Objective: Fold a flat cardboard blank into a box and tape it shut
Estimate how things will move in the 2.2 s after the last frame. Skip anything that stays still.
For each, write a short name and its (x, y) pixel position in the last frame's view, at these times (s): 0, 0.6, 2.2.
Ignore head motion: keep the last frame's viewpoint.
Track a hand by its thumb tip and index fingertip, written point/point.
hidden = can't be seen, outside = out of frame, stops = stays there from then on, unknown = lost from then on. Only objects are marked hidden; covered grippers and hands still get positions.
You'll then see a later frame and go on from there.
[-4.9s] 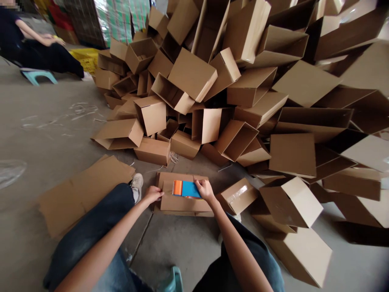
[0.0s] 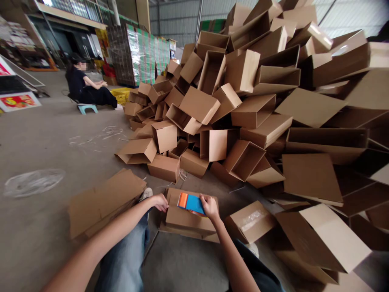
left hand: (168, 208)/(167, 208) (172, 209)/(169, 211) (171, 190)/(173, 198)

